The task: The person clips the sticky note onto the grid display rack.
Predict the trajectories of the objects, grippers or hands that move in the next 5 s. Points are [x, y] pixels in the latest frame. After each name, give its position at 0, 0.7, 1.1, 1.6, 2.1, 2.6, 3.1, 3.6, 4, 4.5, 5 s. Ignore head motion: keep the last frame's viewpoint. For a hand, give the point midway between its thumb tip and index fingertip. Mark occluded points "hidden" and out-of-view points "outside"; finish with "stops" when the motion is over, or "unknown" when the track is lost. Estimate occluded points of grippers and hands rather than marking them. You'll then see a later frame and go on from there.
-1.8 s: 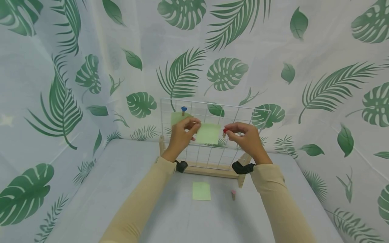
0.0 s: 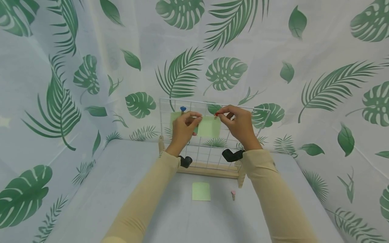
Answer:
left hand: [208, 117] [207, 116] [205, 121] [204, 126] [206, 132] [210, 140] [211, 148] [211, 153] [212, 157] [212, 161] [211, 164]
right hand: [225, 114] [225, 111] [232, 118] [232, 127] [232, 134] [234, 142] [236, 148] [239, 155] [240, 158] [240, 162] [240, 166]

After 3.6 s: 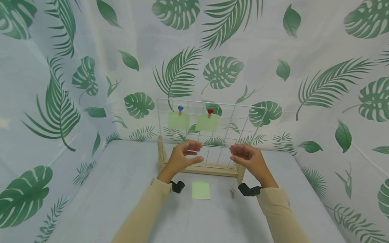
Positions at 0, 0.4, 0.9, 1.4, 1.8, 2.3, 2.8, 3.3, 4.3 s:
left hand: [209, 152] [210, 155] [210, 160] [209, 163] [209, 166] [208, 170] [207, 173] [207, 177] [204, 179]
right hand: [237, 153] [238, 156] [238, 160] [238, 164] [238, 167] [239, 170] [238, 175] [239, 179] [239, 184]

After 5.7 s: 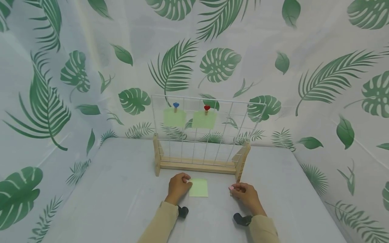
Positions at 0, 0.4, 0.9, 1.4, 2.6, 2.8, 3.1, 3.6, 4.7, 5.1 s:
light green sticky note: [199, 188] [199, 188] [199, 188] [200, 190] [204, 181] [204, 181] [206, 179] [207, 175] [209, 167] [210, 164]
wooden clip with pink heart: [231, 190] [232, 190] [231, 193] [232, 192] [236, 183] [236, 181] [237, 179] [239, 176] [243, 165] [244, 162]
left hand: [197, 181] [197, 181] [197, 182] [198, 181] [203, 172] [203, 171] [205, 169] [206, 164] [207, 155] [208, 153]
right hand: [238, 189] [239, 190] [236, 190] [237, 189] [241, 181] [242, 179] [242, 175] [244, 171] [249, 162] [249, 159]

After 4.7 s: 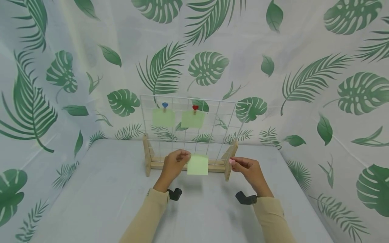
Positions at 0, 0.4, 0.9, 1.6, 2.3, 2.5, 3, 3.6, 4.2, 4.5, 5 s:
light green sticky note: [198, 165] [199, 163] [201, 161] [205, 154] [205, 151] [206, 148] [207, 145] [209, 141] [213, 136] [215, 135] [219, 134]
wooden clip with pink heart: [231, 163] [232, 159] [232, 155] [233, 151] [233, 148] [234, 147] [235, 144] [232, 140] [231, 137] [232, 134] [233, 130]
left hand: [197, 154] [198, 152] [200, 149] [205, 143] [205, 139] [206, 136] [207, 134] [209, 130] [211, 126] [214, 125] [218, 124]
right hand: [237, 159] [237, 157] [238, 152] [239, 149] [239, 145] [239, 145] [240, 142] [237, 138] [238, 134] [239, 131] [240, 127]

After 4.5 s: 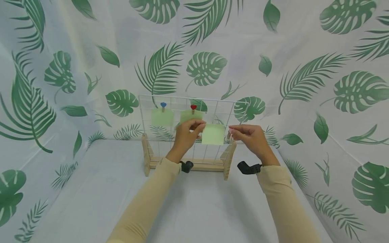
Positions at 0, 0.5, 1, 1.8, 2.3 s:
light green sticky note: [213, 134] [217, 133] [219, 131] [220, 126] [220, 125]
wooden clip with pink heart: [230, 133] [231, 129] [232, 124] [230, 113] [226, 112]
left hand: [212, 125] [216, 123] [218, 120] [218, 116] [218, 114]
right hand: [237, 130] [238, 127] [239, 122] [238, 112] [234, 110]

